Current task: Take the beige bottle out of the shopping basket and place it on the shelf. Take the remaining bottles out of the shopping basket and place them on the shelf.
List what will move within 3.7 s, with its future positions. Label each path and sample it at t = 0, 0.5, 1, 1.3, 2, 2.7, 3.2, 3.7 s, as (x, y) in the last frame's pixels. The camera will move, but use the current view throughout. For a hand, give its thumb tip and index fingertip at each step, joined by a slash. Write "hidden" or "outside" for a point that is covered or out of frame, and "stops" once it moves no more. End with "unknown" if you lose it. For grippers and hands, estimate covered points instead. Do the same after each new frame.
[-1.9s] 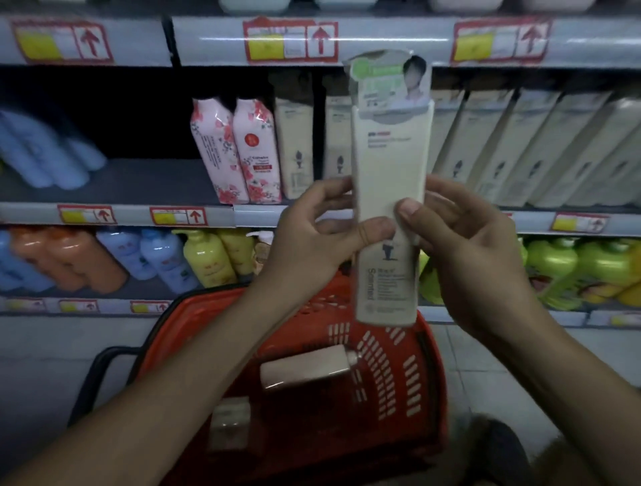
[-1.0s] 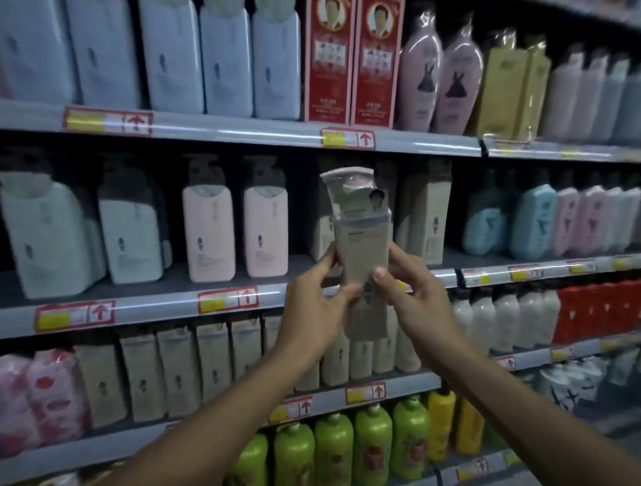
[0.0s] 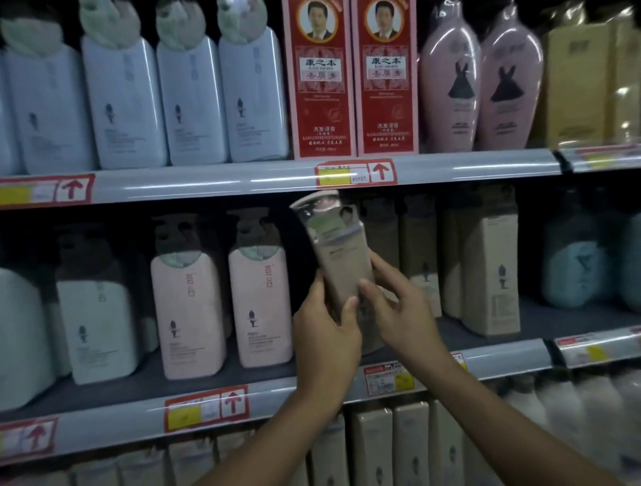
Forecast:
beige pump bottle: (347, 273) (371, 275) (361, 275) (356, 275) (304, 342) hidden hidden hidden
left hand: (355, 295)/(336, 261) (367, 292)/(355, 256) (361, 307)/(342, 261) (356, 320)/(339, 273) outside/(202, 460) outside unknown
right hand: (366, 283)/(365, 252) (373, 302)/(382, 273) (370, 311)/(371, 287) (371, 315)/(371, 289) outside/(197, 479) outside unknown

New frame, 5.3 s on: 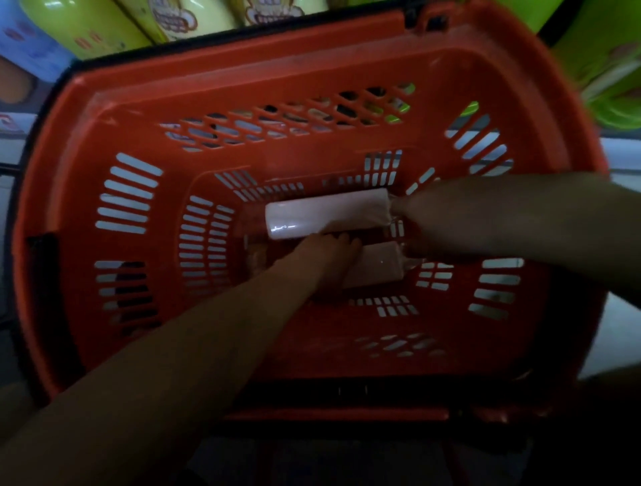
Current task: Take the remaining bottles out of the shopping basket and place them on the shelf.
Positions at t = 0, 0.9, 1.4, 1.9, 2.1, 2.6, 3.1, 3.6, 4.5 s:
beige pump bottle with blue tag: (361, 267) (326, 202) (374, 167) (310, 39) hidden hidden hidden hidden hidden
left hand: (347, 282)/(353, 246) (305, 215)/(334, 182) (429, 219)/(342, 81) unknown
right hand: (401, 244)/(400, 231) (315, 213)/(307, 179) (328, 191)/(384, 104) (347, 233)/(288, 151) unknown

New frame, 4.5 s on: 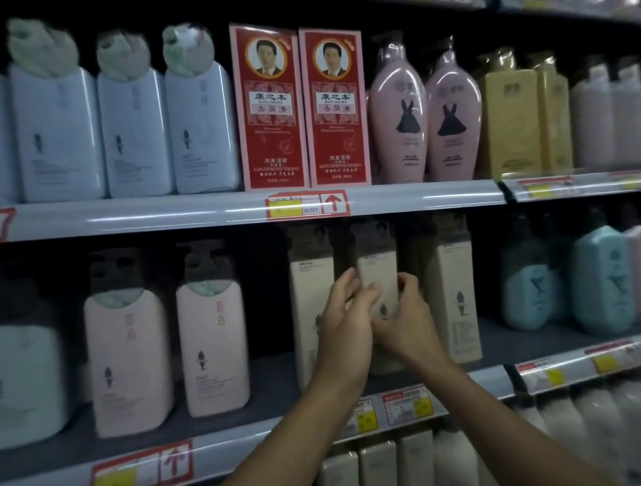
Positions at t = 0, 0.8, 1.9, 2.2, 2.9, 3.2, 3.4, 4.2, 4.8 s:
beige pump bottle with blue tag: (379, 296) (362, 304) stops
left hand: (373, 284)/(362, 261) (313, 312)/(317, 299) unknown
right hand: (360, 311)/(388, 276) (375, 306)/(376, 304) outside outside outside outside outside outside outside

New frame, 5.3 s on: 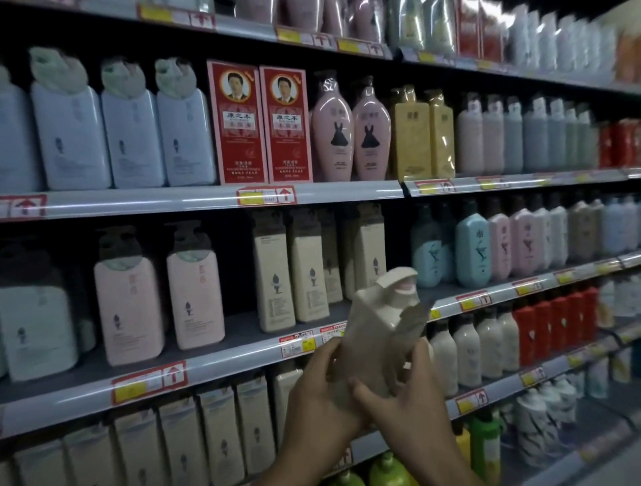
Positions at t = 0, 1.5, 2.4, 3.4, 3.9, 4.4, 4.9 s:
beige pump bottle: (376, 341) (343, 263) (339, 261) (339, 260) (333, 260) stops
left hand: (384, 398)/(355, 342) (296, 286)/(295, 269) (289, 299)/(279, 275) (288, 304)/(282, 282) (278, 278)/(266, 261) (6, 351)/(23, 336) outside
right hand: (346, 386)/(381, 348) (324, 266)/(357, 240) (327, 281)/(347, 246) (331, 288)/(350, 259) (295, 261)/(305, 249) (32, 395)/(59, 364) outside

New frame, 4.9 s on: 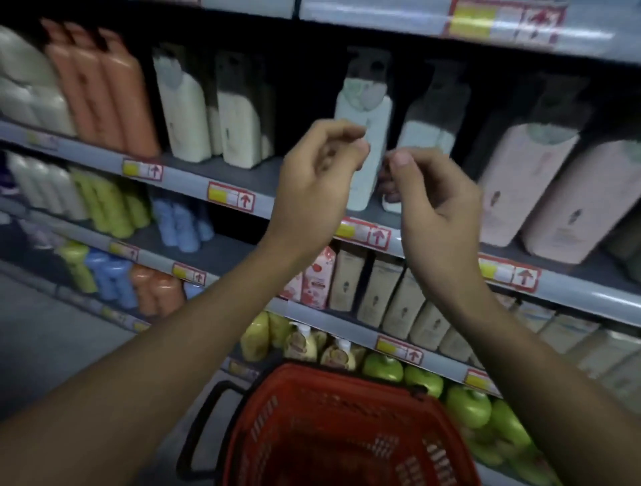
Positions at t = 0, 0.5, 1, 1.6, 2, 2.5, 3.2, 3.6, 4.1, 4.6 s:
pale mint pump bottle: (361, 140) (361, 140) (361, 140) (361, 140) (361, 140) (356, 138) (344, 164) stops

